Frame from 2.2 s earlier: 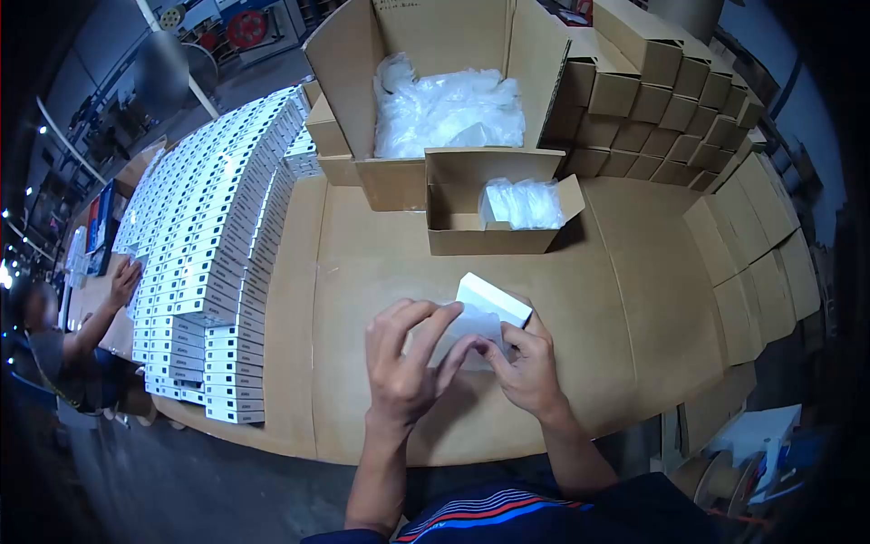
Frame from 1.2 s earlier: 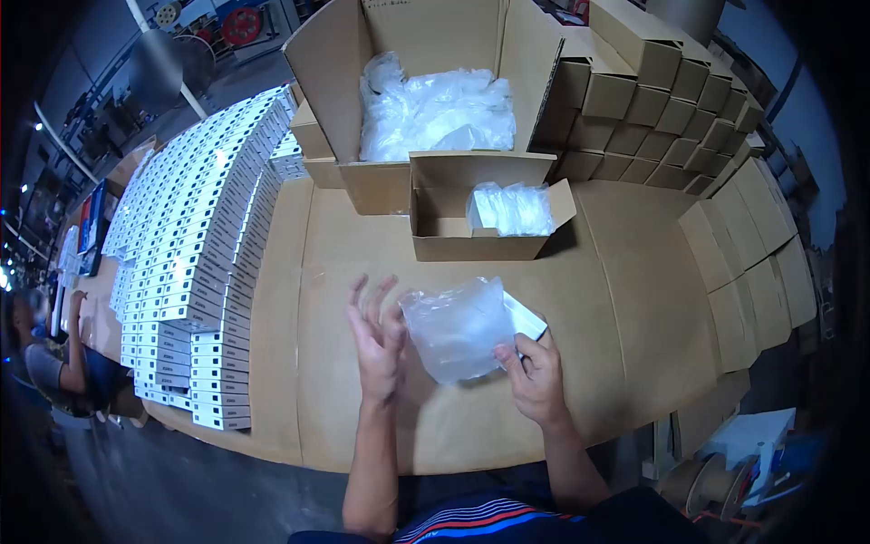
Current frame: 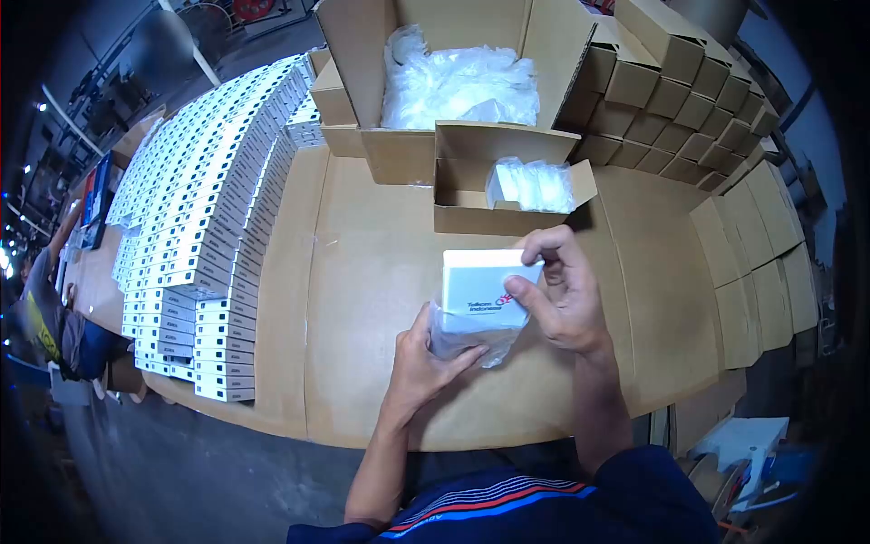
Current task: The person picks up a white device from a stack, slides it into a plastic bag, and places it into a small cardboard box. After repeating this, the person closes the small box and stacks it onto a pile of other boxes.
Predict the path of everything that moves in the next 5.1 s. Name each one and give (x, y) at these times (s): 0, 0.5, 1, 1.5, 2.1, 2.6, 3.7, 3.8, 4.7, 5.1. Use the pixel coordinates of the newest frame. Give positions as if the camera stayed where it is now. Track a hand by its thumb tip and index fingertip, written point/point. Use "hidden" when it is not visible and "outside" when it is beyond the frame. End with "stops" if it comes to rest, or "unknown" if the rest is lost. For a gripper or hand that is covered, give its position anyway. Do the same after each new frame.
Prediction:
white square device: (487, 290) (458, 295) (449, 305) (469, 321) (466, 327) (456, 335) (484, 159) (474, 171) (486, 186) (488, 185)
clear plastic bag: (474, 335) (460, 325) (452, 320) (467, 317) (463, 323) (453, 330) (480, 151) (468, 162) (486, 182) (488, 181)
left hand: (485, 348)/(457, 307) (421, 317)/(437, 304) (407, 314)/(423, 295) (451, 330)/(448, 293) (433, 310)/(451, 312) (410, 313)/(442, 317) (448, 260)/(439, 208) (451, 251)/(438, 199) (432, 260)/(400, 211) (220, 319)/(196, 301)
right hand: (507, 284)/(522, 257) (476, 267)/(484, 256) (498, 296)/(490, 292) (503, 294)/(503, 291) (485, 313)/(479, 307) (471, 348)/(465, 321) (495, 184)/(503, 174) (487, 190)/(491, 180) (496, 189)/(502, 189) (289, 248)/(260, 221)

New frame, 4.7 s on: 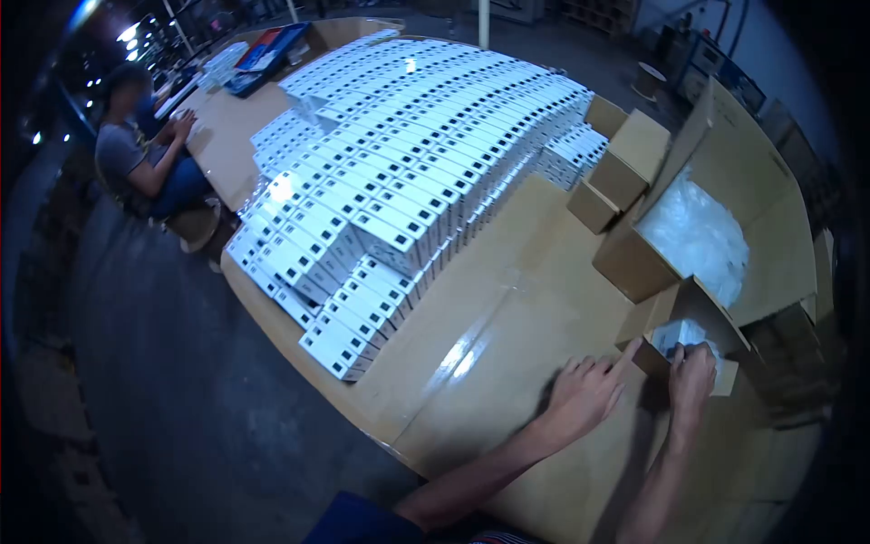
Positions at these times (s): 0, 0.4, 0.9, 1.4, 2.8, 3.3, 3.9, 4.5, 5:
white square device: (385, 242) (385, 242) (380, 250) (393, 287) (738, 213) (742, 260) (666, 405) (631, 432) (634, 436)
clear plastic bag: hidden hidden hidden hidden (727, 224) (737, 276) (624, 411) (597, 444) (611, 452)
left hand: (619, 384)/(634, 337) (427, 327)/(419, 296) (387, 298)/(392, 255) (385, 329)/(391, 310) (737, 206)/(728, 212) (763, 249)/(750, 242) (613, 403)/(617, 400) (587, 435)/(584, 411) (605, 454)/(617, 451)
right hand: (682, 352)/(683, 353) (546, 309)/(540, 266) (451, 272)/(425, 230) (457, 291)/(440, 222) (737, 242)/(740, 234) (736, 300)/(747, 284) (655, 427)/(646, 428) (616, 457)/(622, 455) (615, 462)/(625, 456)

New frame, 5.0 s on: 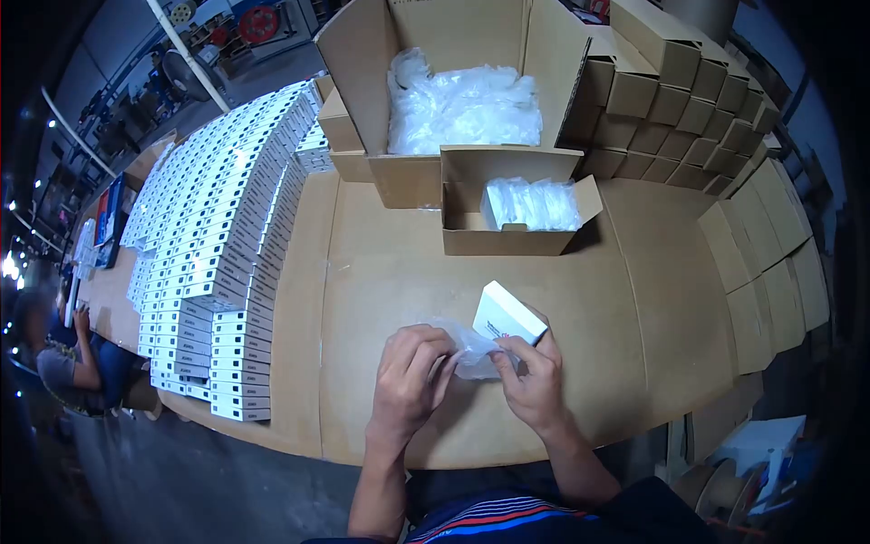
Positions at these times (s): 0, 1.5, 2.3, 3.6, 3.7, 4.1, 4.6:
white square device: (508, 317) (517, 319) (445, 336) (457, 344) stops
clear plastic bag: (465, 350) (458, 333) (454, 373) (455, 338) stops
left hand: (454, 354)/(451, 346) (472, 367)/(456, 333) (466, 380)/(456, 349) (410, 346)/(417, 312) (416, 346)/(420, 313) (459, 355)/(453, 325) (440, 338)/(455, 329)
right hand: (491, 355)/(496, 343) (502, 350)/(508, 347) (509, 340)/(493, 345) (489, 327)/(483, 319) (493, 323)/(490, 319) (505, 311)/(504, 306) (486, 325)/(474, 318)

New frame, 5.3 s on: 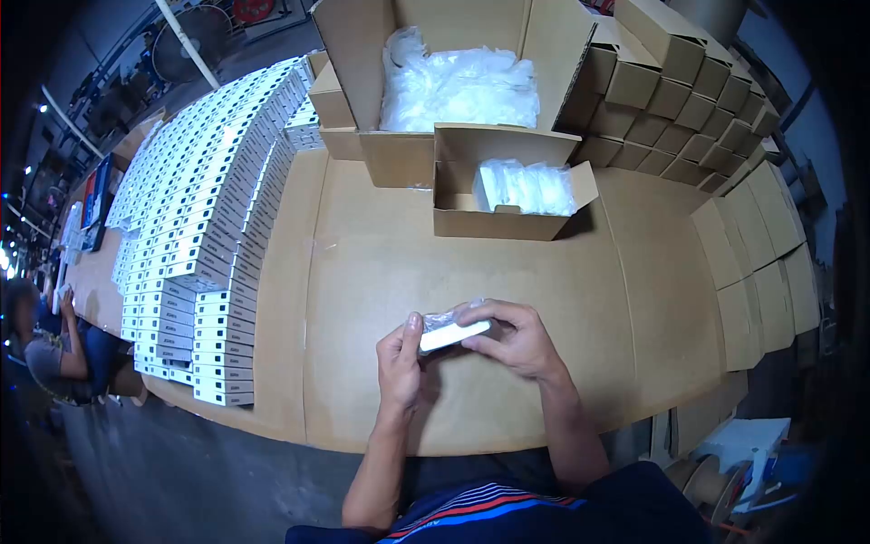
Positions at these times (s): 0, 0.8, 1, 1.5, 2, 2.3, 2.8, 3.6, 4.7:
white square device: (453, 335) (451, 341) (457, 336) (475, 169) (475, 184) stops
clear plastic bag: (451, 326) (450, 343) (452, 341) (472, 162) (476, 179) stops
white square device: (223, 398) (223, 398) (223, 398) (223, 398) (223, 398) (223, 398) (223, 398) (249, 430) (535, 20)
left hand: (415, 317)/(439, 318) (441, 354)/(441, 333) (443, 350)/(443, 324) (446, 265)/(435, 203) (446, 272)/(433, 203) (421, 307)/(400, 254) (251, 409)/(190, 415) (273, 438)/(231, 443) (456, 59)/(447, 49)
right hand: (464, 346)/(459, 324) (470, 351)/(470, 326) (484, 350)/(482, 332) (482, 196)/(491, 183) (477, 202)/(486, 201) (482, 201)/(491, 202) (285, 390)/(242, 358) (276, 398)/(229, 352) (527, 35)/(516, 8)

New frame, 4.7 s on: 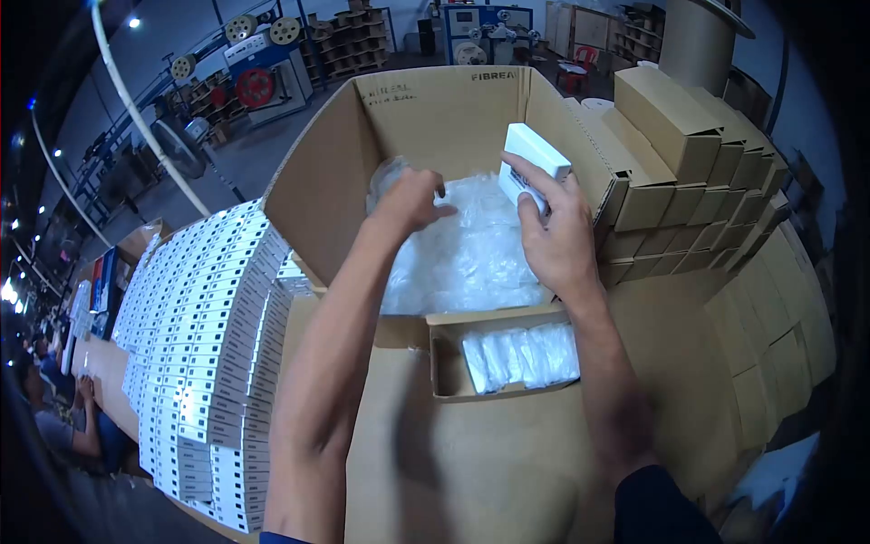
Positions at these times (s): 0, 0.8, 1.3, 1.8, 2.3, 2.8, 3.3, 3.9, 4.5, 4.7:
white square device: (534, 166) (512, 172) (487, 263) (466, 478) (472, 475) (476, 499) (486, 487) (438, 502) (430, 492) (431, 489)
clear plastic bag: hidden (421, 172) (399, 288) (403, 510) (428, 519) (424, 521) (424, 502) (443, 515) stops
left hand: (447, 207)/(436, 193) (398, 152)/(379, 161) (274, 279)/(293, 284) (345, 508)/(373, 496) (418, 530)/(401, 529) (377, 489)/(384, 490) (447, 525)/(412, 491) (454, 528)/(423, 505) (443, 525)/(425, 497) (398, 504)/(419, 485)
right hand: (526, 199)/(512, 159) (493, 198)/(486, 157) (456, 308)/(455, 305) (449, 522)/(456, 517) (454, 513)/(464, 504) (464, 529)/(470, 524) (471, 519)/(470, 510) (455, 519)/(484, 499) (434, 487)/(444, 468) (433, 483)/(437, 459)

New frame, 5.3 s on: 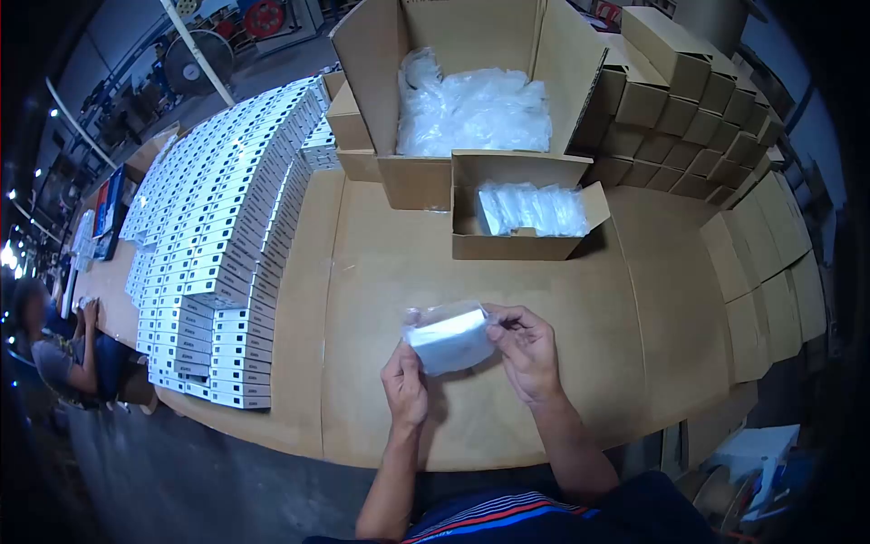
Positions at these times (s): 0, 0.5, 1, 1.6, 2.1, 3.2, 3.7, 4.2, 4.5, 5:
white square device: (450, 340) (465, 345) (458, 347) (448, 358) (458, 354) (477, 195) (481, 209) (470, 215) stops
clear plastic bag: (449, 336) (462, 340) (456, 343) (447, 351) (453, 348) (469, 187) (479, 199) (470, 208) stops
white square device: (239, 401) (239, 401) (239, 401) (239, 401) (239, 401) (239, 401) (239, 401) (239, 401) (239, 401) (254, 417)
left hand: (402, 346)/(413, 319) (442, 347)/(446, 325) (423, 334)/(442, 335) (410, 338)/(428, 328) (414, 346)/(400, 305) (473, 283)/(454, 227) (459, 285)/(447, 233) (292, 376)/(262, 353) (259, 420)/(227, 406) (275, 425)/(252, 436)
right hand: (487, 330)/(489, 320) (491, 326)/(494, 322) (474, 336)/(469, 326) (461, 355)/(455, 342) (472, 367)/(462, 338) (487, 215)/(491, 195) (480, 221)/(485, 216) (456, 246)/(483, 199) (316, 386)/(279, 340) (283, 398)/(235, 381)

